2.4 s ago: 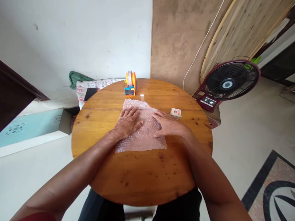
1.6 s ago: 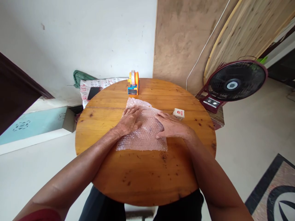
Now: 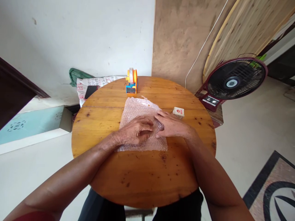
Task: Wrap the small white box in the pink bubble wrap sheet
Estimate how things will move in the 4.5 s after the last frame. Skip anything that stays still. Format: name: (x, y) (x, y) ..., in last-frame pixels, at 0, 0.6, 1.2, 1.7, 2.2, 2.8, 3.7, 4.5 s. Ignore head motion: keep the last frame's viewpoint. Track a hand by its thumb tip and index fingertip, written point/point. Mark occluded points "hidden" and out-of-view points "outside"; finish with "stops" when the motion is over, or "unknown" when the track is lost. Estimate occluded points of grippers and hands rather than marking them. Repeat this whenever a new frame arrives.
pink bubble wrap sheet: (143, 124) (143, 125) (143, 125) (143, 125) (143, 126) (142, 127) (140, 129) (140, 130)
small white box with red logo: (178, 112) (178, 112) (178, 112) (178, 112) (176, 112) (146, 118) (144, 120) (143, 122)
left hand: (148, 136)/(156, 134) (149, 136)/(158, 132) (153, 145)/(162, 127) (152, 147)/(161, 128) (152, 150)/(160, 128) (152, 149)/(161, 129) (134, 118)/(139, 118) (133, 118)/(139, 118)
right hand: (156, 137)/(154, 122) (157, 130)/(155, 122) (160, 131)/(155, 121) (162, 121)/(155, 112) (176, 115)/(177, 113) (147, 119)/(142, 115) (146, 127)/(144, 114) (147, 127)/(143, 118)

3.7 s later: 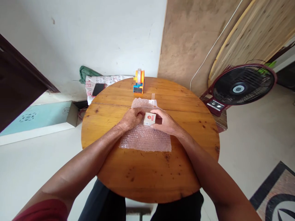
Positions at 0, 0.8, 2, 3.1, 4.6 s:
left hand: (140, 117)/(145, 117) (140, 117)/(145, 117) (140, 117)/(145, 117) (139, 117)/(145, 117) (140, 145)/(143, 144)

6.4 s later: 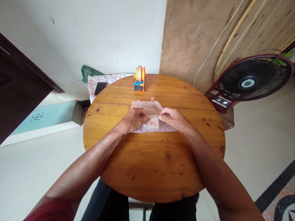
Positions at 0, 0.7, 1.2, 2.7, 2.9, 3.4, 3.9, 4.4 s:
pink bubble wrap sheet: (152, 118) (154, 121) (155, 121) (151, 122) (150, 122) (151, 121) (153, 120) (158, 120)
left hand: (149, 119)/(144, 120) (148, 121)/(145, 120) (154, 124)/(151, 124) (145, 125)/(137, 124) (146, 124)/(139, 124) (148, 122)/(142, 121) (146, 119)/(137, 105) (158, 120)/(152, 121)
right hand: (159, 117)/(161, 119) (158, 121)/(162, 123) (159, 120)/(162, 122) (154, 125)/(154, 125) stops

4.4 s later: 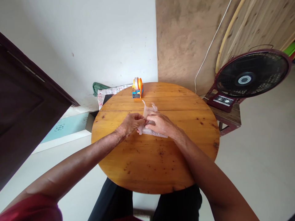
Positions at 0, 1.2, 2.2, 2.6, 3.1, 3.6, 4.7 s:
left hand: (149, 121)/(145, 122) (148, 127)/(151, 126) (147, 127)/(150, 126) (147, 127)/(150, 126) (148, 127)/(151, 125) (148, 127)/(150, 127) (148, 124)/(148, 120)
right hand: (147, 126)/(147, 125) (158, 121)/(160, 122) (158, 117)/(161, 119) (155, 125)/(158, 126) (156, 126)/(160, 127) (150, 121)/(154, 115) (148, 129)/(146, 110)

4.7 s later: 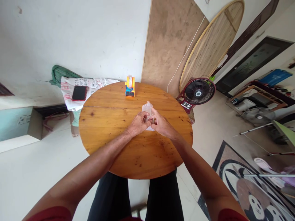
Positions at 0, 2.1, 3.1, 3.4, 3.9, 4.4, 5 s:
right hand: (152, 125)/(149, 108) (161, 122)/(152, 122) (150, 114)/(147, 116) (151, 115)/(146, 110) (151, 113)/(152, 109) (148, 111)/(151, 111) (149, 110)/(152, 111)

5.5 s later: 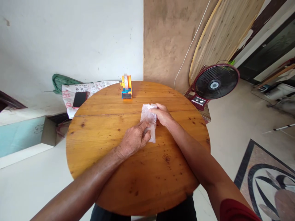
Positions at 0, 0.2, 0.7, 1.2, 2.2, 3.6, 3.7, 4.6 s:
pink bubble wrap sheet: (149, 122) (149, 122) (148, 123) (147, 128) (146, 136) (146, 141) (146, 141) (148, 129)
left hand: (147, 132)/(151, 127) (147, 132)/(151, 127) (148, 131)/(143, 125) (150, 131)/(146, 122) unknown
right hand: (150, 111)/(153, 110) (149, 111)/(154, 110) (148, 114)/(156, 114) (149, 125)/(157, 125) (151, 135)/(150, 138) (155, 147)/(145, 139) (156, 147)/(146, 138) (152, 128)/(149, 124)

